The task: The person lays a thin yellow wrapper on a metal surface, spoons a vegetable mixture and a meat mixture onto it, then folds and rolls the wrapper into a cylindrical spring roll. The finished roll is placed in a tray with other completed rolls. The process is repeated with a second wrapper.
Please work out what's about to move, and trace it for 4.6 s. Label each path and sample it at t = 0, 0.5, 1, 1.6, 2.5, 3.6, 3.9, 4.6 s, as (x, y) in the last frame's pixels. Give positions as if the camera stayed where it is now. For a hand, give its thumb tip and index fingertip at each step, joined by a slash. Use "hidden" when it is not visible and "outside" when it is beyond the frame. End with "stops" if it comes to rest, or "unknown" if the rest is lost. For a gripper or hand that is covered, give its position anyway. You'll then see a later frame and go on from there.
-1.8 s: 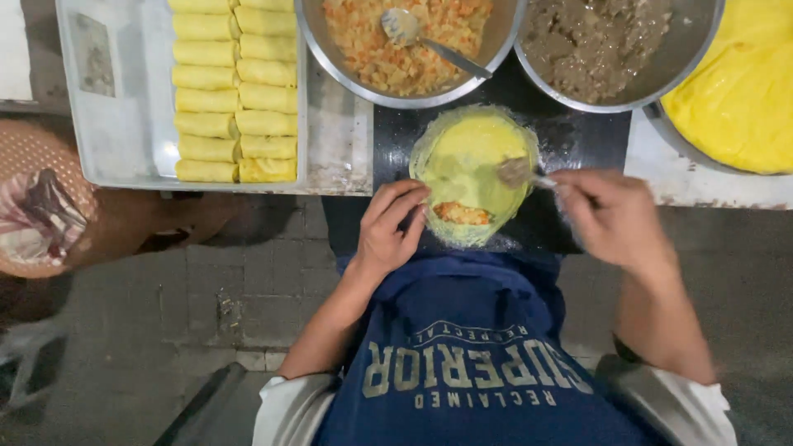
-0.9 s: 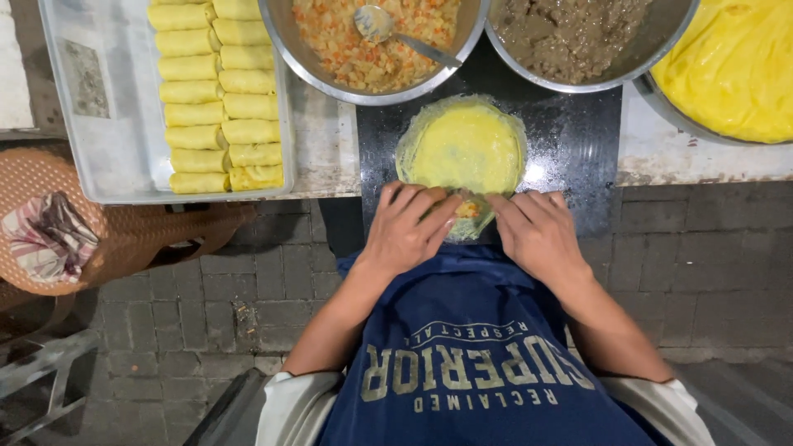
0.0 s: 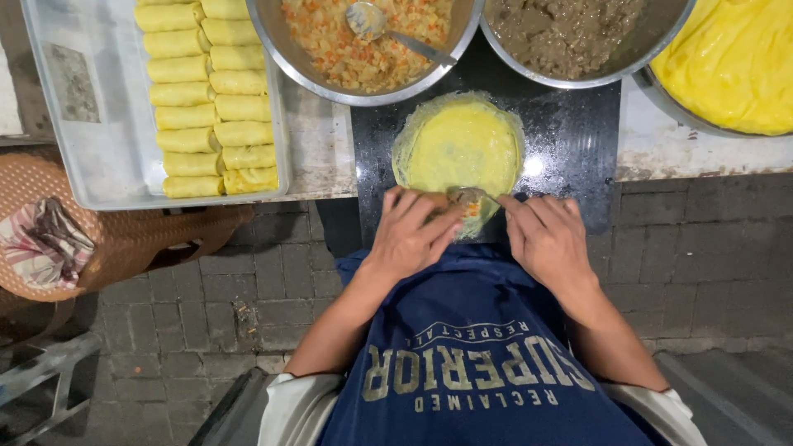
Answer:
metal spoon: (492, 199) (498, 201) (496, 203) (513, 205) (494, 205) (598, 1) (582, 9) (561, 15)
left hand: (462, 225)/(460, 213) (447, 201)/(450, 195) (459, 218)/(461, 204) (446, 209)/(446, 195) (443, 201)/(452, 197) (420, 212)/(432, 200) stops
right hand: (510, 209)/(502, 202) (515, 214)/(508, 208) (508, 214)/(500, 205) (530, 218)/(522, 212) (506, 216)/(501, 210) (608, 0)/(606, 16) (591, 9)/(582, 11) (572, 15)/(569, 13)

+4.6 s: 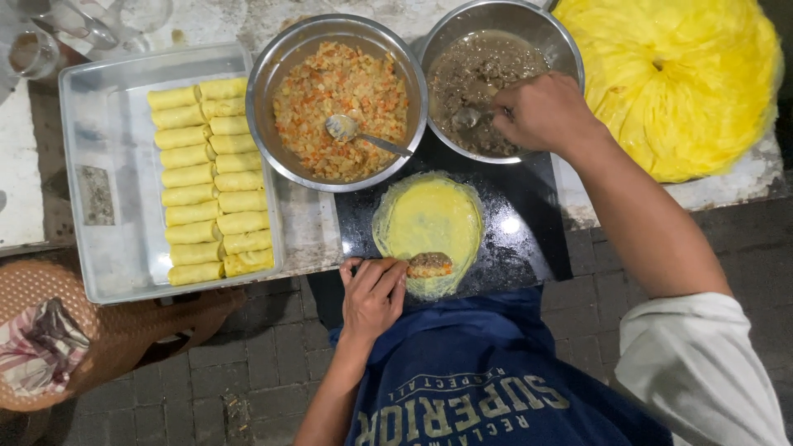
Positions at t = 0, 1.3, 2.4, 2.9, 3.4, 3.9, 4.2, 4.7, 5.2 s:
metal spoon: (491, 113) (445, 249) (472, 244) (485, 245) (527, 106) (530, 115) (532, 119) stops
left hand: (403, 270)/(407, 265) (398, 275)/(403, 269) (422, 263)/(419, 263) (420, 278)/(421, 265) (426, 284)/(421, 289) (433, 292)/(424, 294) (431, 291)/(419, 295) (433, 288)/(428, 286) (420, 278)/(418, 277)
right hand: (498, 113)/(497, 111) (459, 254)/(454, 250) (486, 245)/(481, 242) (501, 248)/(493, 243) (549, 116)/(538, 111) (554, 119)/(536, 115) (551, 127)/(550, 115) (439, 296)/(440, 282) (442, 275)/(446, 270)

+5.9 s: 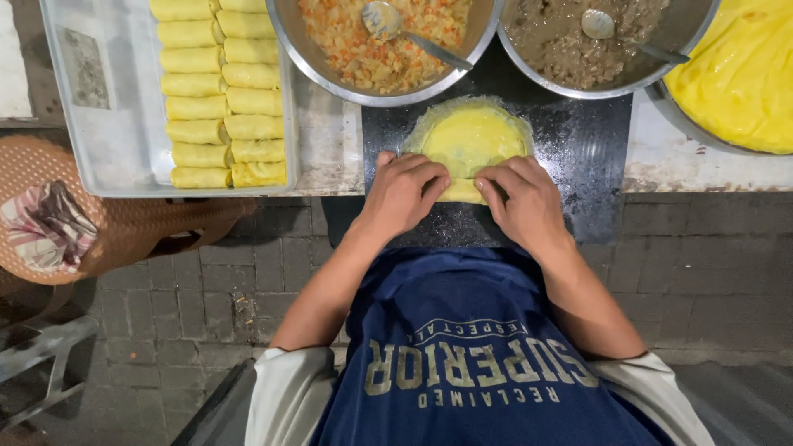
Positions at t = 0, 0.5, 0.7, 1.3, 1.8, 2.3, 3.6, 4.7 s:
thin yellow spring roll wrapper: (468, 154) (471, 151) (469, 151) (471, 151) (468, 154) (470, 151) (471, 144) (476, 127)
left hand: (446, 178)/(446, 179) (442, 174)/(442, 166) (445, 191)/(445, 174) (454, 207)/(455, 186) (419, 197)/(421, 194) (444, 210)/(450, 200) (456, 190)/(452, 149) (465, 123)/(454, 112)
right hand: (480, 177)/(480, 178) (455, 200)/(455, 183) (457, 198)/(468, 168) (474, 206)/(487, 172) (505, 207)/(508, 202) (468, 207)/(474, 200) (477, 186)/(495, 161) (475, 169)/(481, 154)

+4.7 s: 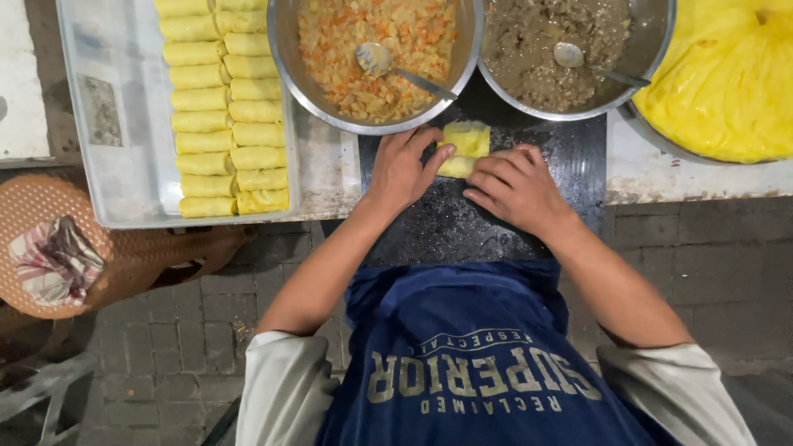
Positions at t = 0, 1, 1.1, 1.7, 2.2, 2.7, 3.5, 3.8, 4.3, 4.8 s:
thin yellow spring roll wrapper: (463, 151) (467, 136) (468, 133) (464, 170) (461, 157) (469, 158) (254, 220) (142, 56) outside outside
left hand: (453, 148)/(443, 139) (454, 142)/(461, 129) (465, 155)/(461, 132) (448, 185)/(453, 167) (444, 155)/(441, 130) (461, 174)/(461, 141) (267, 231)/(282, 209) (183, 75)/(128, 79) outside outside
right hand: (465, 190)/(470, 175) (480, 154)/(476, 145) (481, 151)/(478, 138) (475, 182)/(471, 165) (476, 138)/(480, 125) (470, 168)/(467, 150) (482, 233)/(483, 205) (487, 244)/(497, 210) (486, 236)/(494, 211) (485, 234)/(492, 211)

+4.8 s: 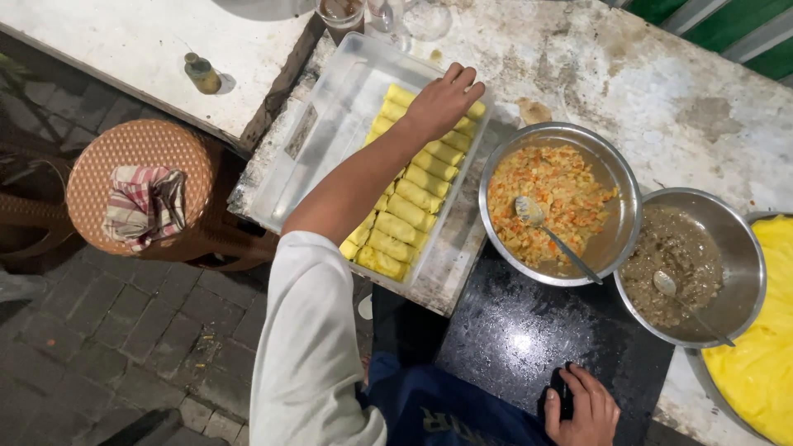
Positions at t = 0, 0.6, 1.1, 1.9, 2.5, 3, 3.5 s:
thin yellow spring roll wrapper: (467, 107) (461, 103) (461, 102) (459, 103) (420, 109) (399, 70) (394, 112)
clear plastic tray of spring rolls: (373, 161) (373, 161) (373, 161) (373, 161) (355, 183) (333, 197) (343, 219)
left hand: (445, 101)/(473, 89) (449, 95)/(428, 92) (455, 101)/(439, 100) (320, 102)/(275, 84) (269, 206)/(258, 224) (230, 255)/(232, 276) (249, 264)/(249, 288)
right hand: (552, 388)/(563, 371) (554, 386)/(562, 370) (554, 387)/(563, 370) (468, 312)/(473, 282) (438, 212)/(441, 222) (443, 222)/(448, 227) (438, 234)/(448, 238)

